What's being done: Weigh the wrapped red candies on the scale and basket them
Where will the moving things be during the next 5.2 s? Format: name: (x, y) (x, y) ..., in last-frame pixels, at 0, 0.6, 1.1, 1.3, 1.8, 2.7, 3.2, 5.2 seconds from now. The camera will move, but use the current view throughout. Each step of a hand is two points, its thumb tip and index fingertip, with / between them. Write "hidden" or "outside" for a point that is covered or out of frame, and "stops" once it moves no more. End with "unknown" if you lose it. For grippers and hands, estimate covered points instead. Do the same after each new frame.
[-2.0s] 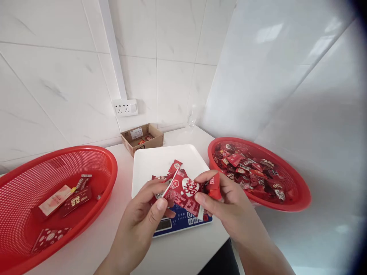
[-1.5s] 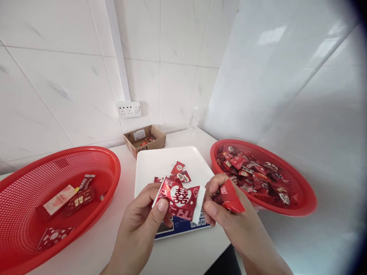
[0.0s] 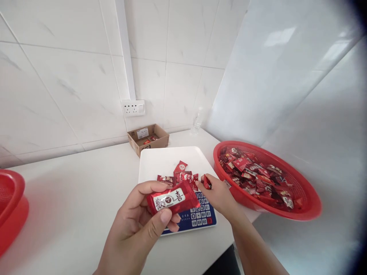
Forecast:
long red candy with white strip label: (172, 199) (179, 205) (189, 233) (193, 185) (194, 166) (199, 168) stops
dark red rectangular candy: (166, 180) (166, 180) (166, 180) (166, 180) (166, 180) (166, 180) (173, 180) hidden
red and black candy: (206, 182) (213, 186) (220, 213) (223, 187) (203, 179) (245, 206) (251, 189) (246, 193)
left hand: (167, 204)/(165, 189) (185, 216)/(173, 187) (174, 230)/(195, 254) (164, 199)/(176, 191) (162, 186)/(165, 180) (151, 179)/(152, 170) (169, 181)/(167, 172) (126, 171)/(119, 163)
right hand: (197, 180)/(208, 188) (196, 181)/(196, 181) (197, 225)/(198, 222) (202, 186)/(205, 190) (194, 176)/(191, 173) (229, 196)/(232, 199) (241, 185)/(244, 182) (242, 187)/(238, 182)

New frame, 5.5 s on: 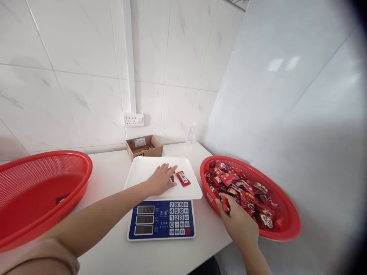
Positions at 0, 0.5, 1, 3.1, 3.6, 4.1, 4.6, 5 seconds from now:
long red candy with white strip label: (183, 178) (183, 178) (184, 181) (45, 197) stops
red and black candy: (225, 205) (224, 204) (224, 205) (225, 202) (167, 199) (160, 204) (154, 207) (150, 213)
left hand: (175, 182)/(176, 171) (179, 180)/(178, 174) (184, 182)/(184, 175) unknown
right hand: (220, 199)/(220, 195) (221, 200)/(220, 195) (220, 200)/(220, 195) (212, 194)/(215, 191) (167, 209)/(168, 182) (165, 195)/(171, 219) (148, 209)/(150, 233) (154, 210)/(149, 242)

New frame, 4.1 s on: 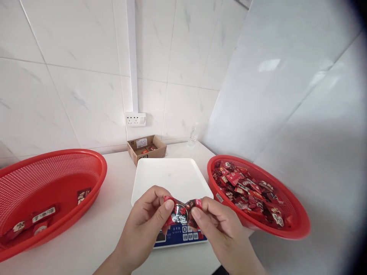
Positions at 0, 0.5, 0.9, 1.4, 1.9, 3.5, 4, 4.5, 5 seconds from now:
red and black candy: (181, 213) (176, 218) (174, 226) (179, 231) (185, 228) (167, 176) stops
left hand: (171, 199)/(169, 205) (159, 195)/(159, 182) (159, 198)/(151, 175) (158, 202)/(160, 181) (168, 209)/(166, 228) unknown
right hand: (190, 206)/(198, 230) (177, 223)/(177, 249) (183, 225)/(179, 261) (189, 226)/(186, 270) (206, 224)/(195, 238) (215, 176)/(213, 172) (223, 194)/(223, 190) (220, 188)/(221, 187) (225, 166)/(225, 166)

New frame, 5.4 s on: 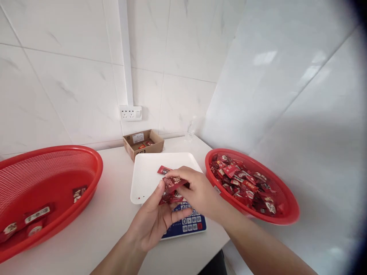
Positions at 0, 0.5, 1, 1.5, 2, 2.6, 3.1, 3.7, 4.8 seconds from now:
red and black candy: (164, 170) (164, 170) (165, 176) (166, 172) (193, 183) (188, 178) (175, 175) stops
red candy with white calligraphy patch: (174, 186) (142, 170) (140, 173) (142, 174) (153, 181) (154, 182) (162, 200) (176, 204) hidden
red and black candy: hidden hidden hidden hidden hidden hidden hidden (161, 200) (171, 196)
maroon candy with white lettering: (170, 191) (130, 174) (125, 176) (127, 177) (138, 183) (139, 182) (148, 188) (146, 194) (131, 180)
left hand: (164, 177)/(177, 176) (126, 168)/(130, 158) (123, 165)/(127, 156) (125, 165)/(129, 158) (136, 168)/(141, 160) (143, 169)/(141, 167) (154, 183)/(158, 181) (153, 185)/(159, 179) (134, 173)/(138, 168)
right hand: (176, 182)/(163, 179) (174, 171)/(171, 161) (173, 169)/(168, 163) (169, 180)/(163, 175) (192, 202)/(193, 198) (188, 194)/(185, 186) (172, 176)/(168, 177) (172, 200)/(175, 206) (178, 193)/(182, 208)

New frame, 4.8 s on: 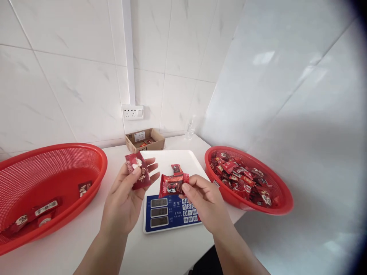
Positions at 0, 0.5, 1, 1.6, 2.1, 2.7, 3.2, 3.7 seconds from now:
red and black candy: (174, 185) (181, 183) (178, 191) (176, 209) (177, 213) (183, 198) (182, 198) (183, 203)
maroon candy with white lettering: (138, 170) (154, 178) (161, 207) (158, 221) (159, 225) (162, 214) (163, 217) (163, 220)
left hand: (140, 163)/(144, 160) (160, 174)/(151, 155) (166, 180)/(170, 200) (165, 185)/(170, 216) (166, 190)/(171, 221) (165, 183)/(169, 206) (166, 187)/(166, 212) (171, 187)/(169, 214)
right hand: (180, 182)/(184, 195) (189, 182)/(190, 195) (180, 198)/(178, 212) (173, 226)/(171, 241) (175, 228)/(170, 247) (194, 208)/(191, 209) (207, 212)/(202, 216) (196, 211)/(198, 198)

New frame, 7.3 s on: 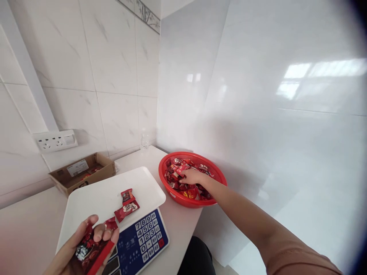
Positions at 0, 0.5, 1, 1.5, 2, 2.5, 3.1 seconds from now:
red and black candy: (92, 251) (93, 253) (96, 256) (86, 274) outside outside outside
bright red candy with cartoon couple: hidden hidden (165, 163) (118, 240) outside outside outside
right hand: (180, 181)/(180, 177) (169, 167)/(170, 161) (163, 167)/(164, 166) (122, 244)/(127, 237) outside outside outside

